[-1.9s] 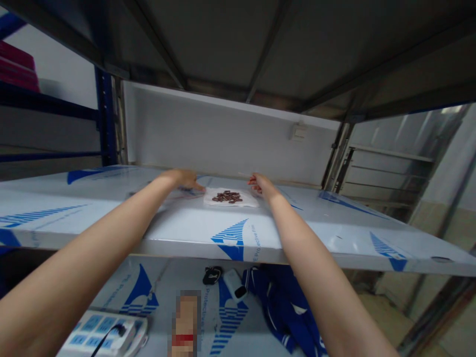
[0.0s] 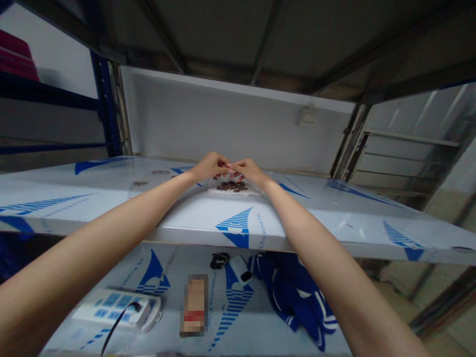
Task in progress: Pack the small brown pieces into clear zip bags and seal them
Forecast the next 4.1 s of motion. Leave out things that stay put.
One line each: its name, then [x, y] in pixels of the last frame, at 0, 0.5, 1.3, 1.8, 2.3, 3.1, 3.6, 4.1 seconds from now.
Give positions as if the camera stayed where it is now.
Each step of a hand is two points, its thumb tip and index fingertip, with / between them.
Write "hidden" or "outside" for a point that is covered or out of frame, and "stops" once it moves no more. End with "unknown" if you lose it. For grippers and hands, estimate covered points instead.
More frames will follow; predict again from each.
small clear zip bag: [229, 174] [226, 172] [231, 165] [226, 164] [229, 164] [234, 159] [230, 161] [232, 166]
left hand: [233, 172]/[229, 175] [224, 164]/[223, 168] [227, 165]/[226, 165] [222, 162]/[219, 155] [223, 153]/[221, 153] [224, 171]/[221, 175] [228, 174]/[227, 176] [230, 177]/[229, 178]
right hand: [227, 165]/[225, 174] [234, 169]/[231, 176] [237, 160]/[228, 159] [236, 170]/[232, 173] [236, 177]/[235, 178] [238, 171]/[236, 175] [234, 173]/[233, 175] [234, 176]/[233, 177]

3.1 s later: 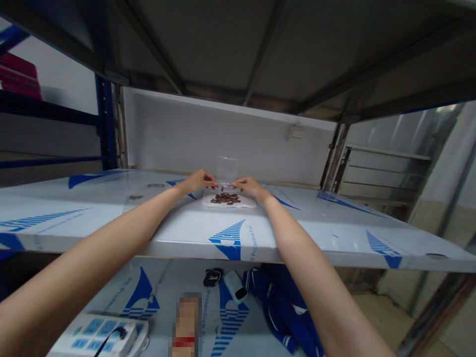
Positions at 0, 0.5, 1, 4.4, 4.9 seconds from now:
small clear zip bag: hidden hidden hidden [158, 197] [199, 185]
left hand: [218, 185]/[215, 188] [222, 187]/[220, 189] [224, 190]/[223, 191] [163, 197]/[160, 198] [201, 178]/[198, 183]

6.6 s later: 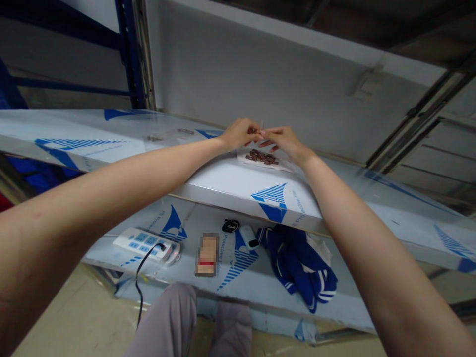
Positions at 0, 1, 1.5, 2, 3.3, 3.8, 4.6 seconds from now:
small clear zip bag: [260, 136] [265, 139] [265, 130] [262, 134] [262, 126] [263, 126] [265, 132]
left hand: [263, 137]/[257, 143] [267, 135]/[260, 142] [257, 128]/[255, 131] [252, 133]/[250, 125] [256, 138]/[251, 119] [259, 143]/[254, 146] [262, 142]/[254, 148]
right hand: [257, 130]/[256, 138] [260, 132]/[257, 129] [269, 121]/[267, 116] [272, 125]/[268, 131] [263, 140]/[260, 140] [262, 144]/[262, 145] [260, 143]/[261, 147]

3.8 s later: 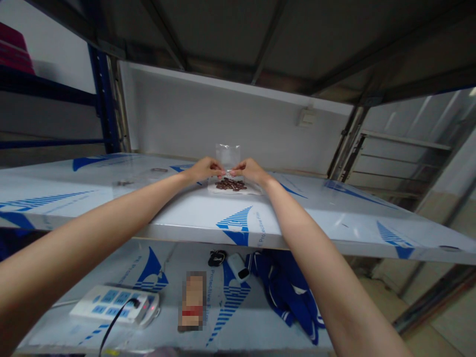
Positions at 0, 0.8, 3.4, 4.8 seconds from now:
small clear zip bag: [123, 183] [123, 183] [205, 148] [231, 162]
left hand: [226, 174]/[223, 177] [229, 173]/[224, 178] [208, 139]/[203, 138] [237, 165]/[232, 166]
right hand: [231, 174]/[231, 175] [228, 173]/[230, 176] [249, 175]/[254, 179] [228, 153]/[228, 161]

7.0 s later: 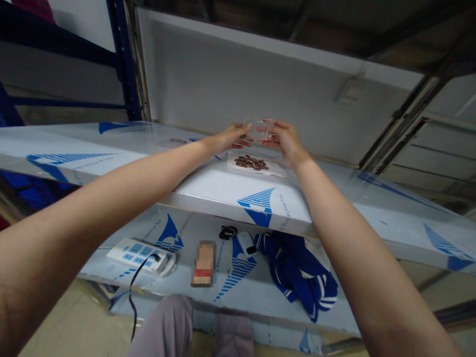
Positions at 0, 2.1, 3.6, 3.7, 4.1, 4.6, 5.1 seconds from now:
small clear zip bag: [178, 141] [178, 141] [174, 138] [183, 138] [227, 136] [254, 138] [255, 141]

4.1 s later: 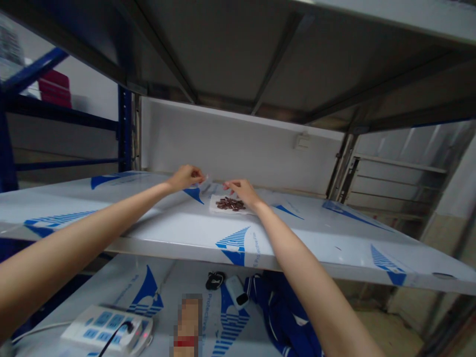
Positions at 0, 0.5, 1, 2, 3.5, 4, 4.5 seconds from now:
small clear zip bag: [209, 185] [231, 185] [232, 188] [231, 185] [234, 180] [231, 183] [232, 192]
left hand: [204, 179]/[201, 183] [233, 182]/[231, 185] [231, 180]/[230, 184] [228, 181]/[226, 179] [227, 194]/[225, 196] [229, 193]/[227, 195] [227, 190]/[226, 189]
right hand: [226, 183]/[223, 189] [229, 177]/[227, 182] [235, 180]/[231, 185] [239, 179]/[233, 177] [236, 194]/[236, 195] stops

